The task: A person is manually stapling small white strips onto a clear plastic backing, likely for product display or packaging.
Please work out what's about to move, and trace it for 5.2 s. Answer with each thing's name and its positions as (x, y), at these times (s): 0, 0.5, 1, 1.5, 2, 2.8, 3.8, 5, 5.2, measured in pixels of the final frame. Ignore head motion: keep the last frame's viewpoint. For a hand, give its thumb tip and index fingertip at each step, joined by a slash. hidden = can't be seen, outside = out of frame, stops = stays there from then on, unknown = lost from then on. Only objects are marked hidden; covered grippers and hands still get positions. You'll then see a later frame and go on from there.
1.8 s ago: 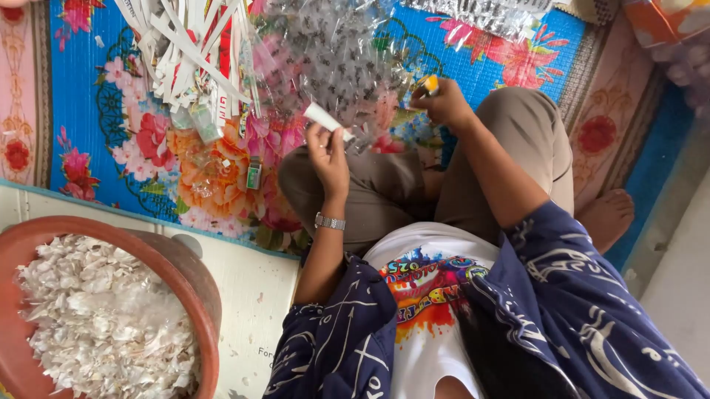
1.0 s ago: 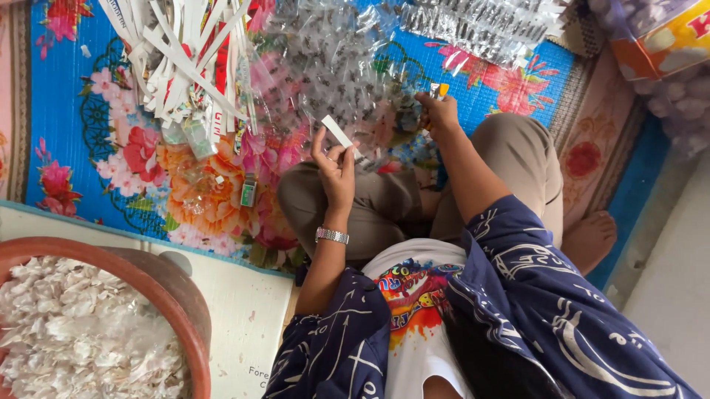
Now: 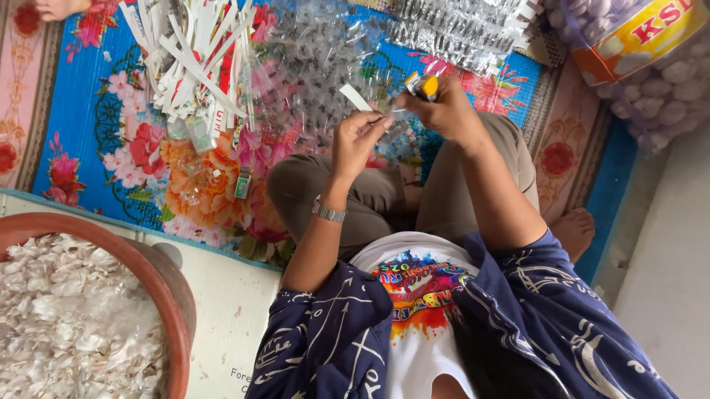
yellow and black stapler: (423, 88) (457, 97) (462, 98) (463, 103) (461, 107) (468, 111) (501, 109) (500, 119) (493, 104)
white card strip with attached packets: (362, 104) (365, 105) (351, 119) (354, 111) (350, 103) (400, 100) (442, 97) (441, 103) (438, 107)
small clear plastic packet: (397, 114) (406, 120) (403, 112) (414, 127) (409, 133) (421, 143) (426, 134) stops
left hand: (393, 120)/(390, 118) (392, 128)/(404, 130) (383, 129)/(398, 117) (399, 133)/(396, 123) (379, 127)/(388, 122) (420, 141)/(436, 101) (443, 149)/(393, 76) (443, 140)/(436, 140) (436, 141)/(432, 138)
right hand: (399, 102)/(406, 109) (419, 113)/(432, 114) (427, 104)/(426, 107) (431, 124)/(446, 128) (423, 133)/(436, 129) (423, 127)/(440, 134) (447, 106)/(457, 113) (451, 118)/(459, 122) (474, 126)/(478, 126)

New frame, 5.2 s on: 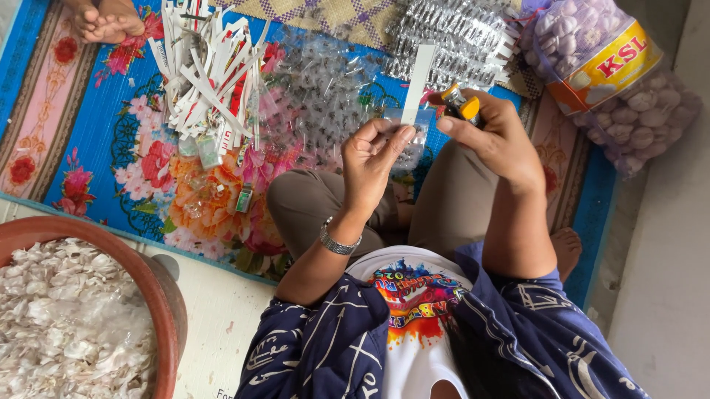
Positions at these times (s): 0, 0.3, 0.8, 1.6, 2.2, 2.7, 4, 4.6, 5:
yellow and black stapler: (460, 104) (466, 111) (453, 132) (443, 136) (459, 110) (455, 136) (426, 152) (383, 178) (393, 132)
white card strip with attached packets: (413, 103) (419, 106) (429, 110) (429, 113) (425, 113) (436, 118) (414, 139) (373, 167) (330, 159)
small clear plastic packet: (405, 130) (409, 133) (406, 136) (402, 140) (407, 139) (406, 145) (387, 165) hidden hidden
left hand: (412, 131)/(410, 130) (418, 133)/(415, 130) (419, 142)/(416, 135) (415, 141)/(412, 133) (417, 143)/(413, 138) (425, 152)/(419, 141) (408, 174)/(391, 123) (372, 176)/(372, 172) (335, 167)/(325, 159)
right hand: (445, 122)/(450, 124) (452, 136)/(454, 109) (431, 156)/(437, 118) (414, 159)/(422, 127) (420, 132)/(431, 122) (429, 159)/(444, 138) (402, 173)/(408, 153) (375, 190)/(379, 179) (378, 141)/(383, 140)

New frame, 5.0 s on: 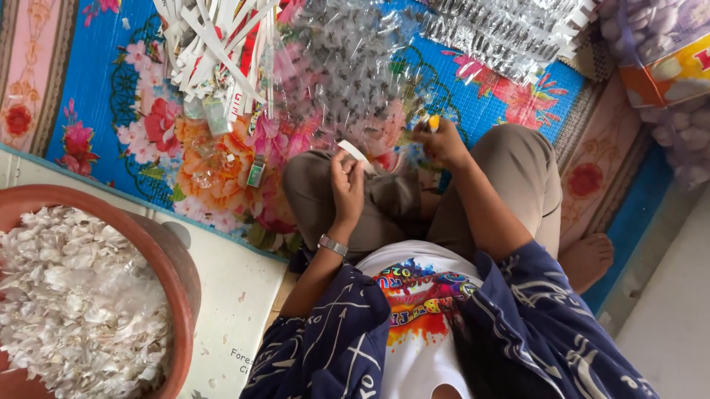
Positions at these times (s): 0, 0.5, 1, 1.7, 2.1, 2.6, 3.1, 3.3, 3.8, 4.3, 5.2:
yellow and black stapler: (430, 124) (435, 98) (441, 94) (455, 138) (486, 156) (538, 165) (552, 180) (553, 207) (539, 207) (580, 203) (580, 207)
white card strip with attached packets: (355, 154) (376, 152) (379, 150) (388, 113) (426, 116) (457, 140) (476, 161) (485, 162) (496, 200) (521, 179) (540, 186)
small clear plastic packet: hidden hidden (419, 105) (430, 107) (446, 136) (475, 172) (487, 191) (481, 203) (486, 225) (488, 201) (498, 210)
left hand: (360, 165)/(349, 154) (379, 163)/(358, 132) (382, 163)/(361, 133) (424, 131)/(415, 124) (439, 139)/(429, 148) (467, 175)/(465, 175) (490, 193)/(504, 187) (485, 207)/(516, 188) (490, 220)/(517, 160) (498, 214)/(503, 183) (510, 219)/(509, 207)
right hand: (411, 134)/(417, 133) (414, 103)/(435, 101) (424, 105)/(430, 101) (448, 110)/(450, 120) (463, 140)/(463, 144) (492, 159)/(493, 159) (496, 176)/(504, 170) (490, 197)/(513, 189) (484, 210)/(504, 198) (500, 195)/(523, 196) (526, 189)/(536, 197)

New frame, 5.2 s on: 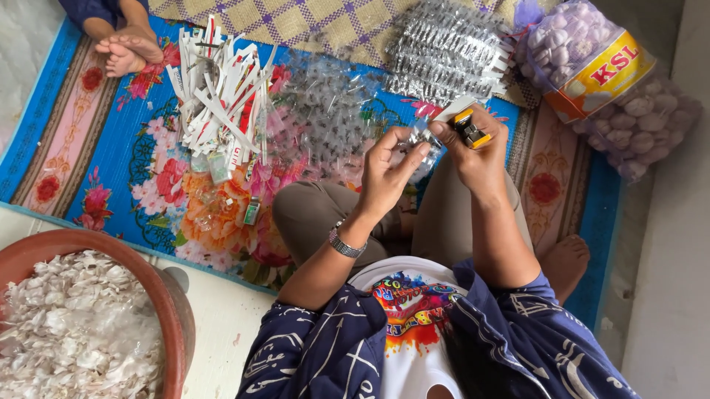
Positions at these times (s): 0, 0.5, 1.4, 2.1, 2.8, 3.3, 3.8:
yellow and black stapler: (470, 130) (477, 131) (487, 129) (506, 120) (491, 126) (474, 144) (463, 148)
white card strip with attached packets: (439, 120) (447, 119) (447, 122) (448, 121) (446, 114) (456, 125) (456, 131)
small clear plastic packet: (417, 145) (423, 148) (427, 146) (437, 142) (421, 141) (417, 149) (412, 153)
left hand: (426, 149)/(425, 142) (434, 145)/(431, 142) (437, 151)/(433, 145) (443, 145)/(437, 139) (441, 139)/(435, 131) (442, 149)/(433, 138) (435, 156)/(428, 146)
right hand: (431, 123)/(442, 131) (433, 129)/(452, 142) (441, 137)/(453, 140) (476, 123)/(471, 116) (460, 150)/(470, 109) (438, 171)/(454, 136) (433, 171)/(446, 148)

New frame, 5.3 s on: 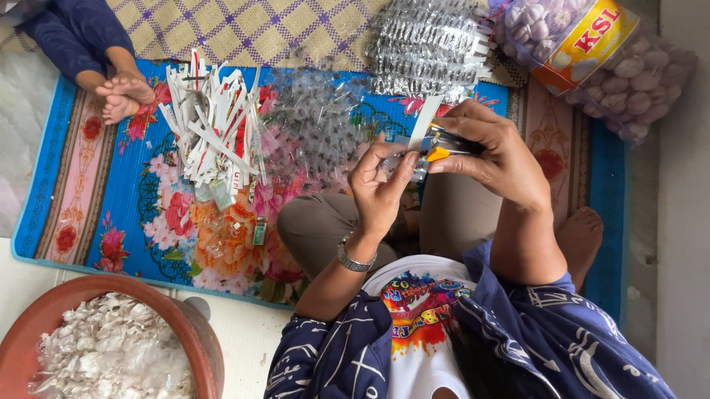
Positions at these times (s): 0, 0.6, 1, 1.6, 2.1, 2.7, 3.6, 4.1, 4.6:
yellow and black stapler: (449, 145) (441, 158) (459, 131) (462, 130) (460, 148) (439, 162) (386, 199) (372, 162) (382, 108)
white card strip with attached packets: (420, 130) (428, 141) (422, 139) (425, 137) (422, 143) (426, 152) (370, 197) (334, 163) (312, 150)
small clear plastic packet: (405, 158) (401, 167) (407, 166) (409, 165) (408, 168) (398, 173) hidden hidden hidden
left hand: (417, 156)/(409, 152) (425, 166)/(419, 159) (418, 162)/(413, 158) (421, 164)/(416, 160) (422, 166)/(415, 162) (421, 168)/(413, 164) (381, 209)/(376, 198) (335, 166)/(339, 167) (311, 158)/(303, 148)
right hand: (429, 168)/(430, 129) (423, 178)/(427, 151) (427, 156)/(437, 144) (430, 152)/(441, 143) (437, 175)/(440, 133) (419, 188)/(422, 161) (368, 214)/(371, 204) (369, 175)/(367, 166) (375, 121)/(384, 104)

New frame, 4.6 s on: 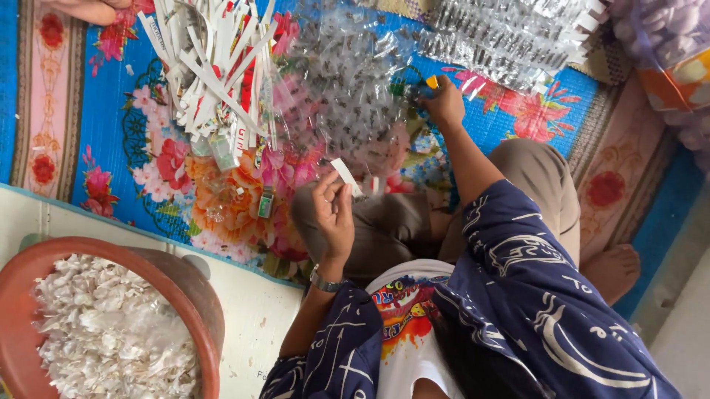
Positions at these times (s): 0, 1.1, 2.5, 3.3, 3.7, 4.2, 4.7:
yellow and black stapler: (432, 85) (461, 141) (435, 125) (407, 136) (416, 136) (439, 201) (474, 210)
white card strip with attached packets: (347, 178) (364, 174) (323, 202) (317, 194) (315, 199) (382, 183) (388, 197)
small clear plastic packet: hidden hidden hidden (386, 141) (386, 143) (402, 182) (414, 207)
left hand: (345, 190)/(337, 175) (375, 193)/(381, 184) (338, 212)/(337, 203) (330, 204)/(328, 195) (328, 210)/(328, 200) (397, 201)/(393, 195) (393, 215)/(396, 214)
right hand: (419, 101)/(436, 79) (449, 172)/(477, 170) (416, 136)/(422, 134) (392, 145)/(395, 147) (394, 144)/(400, 147) (418, 190)/(426, 206) (442, 213)/(433, 201)

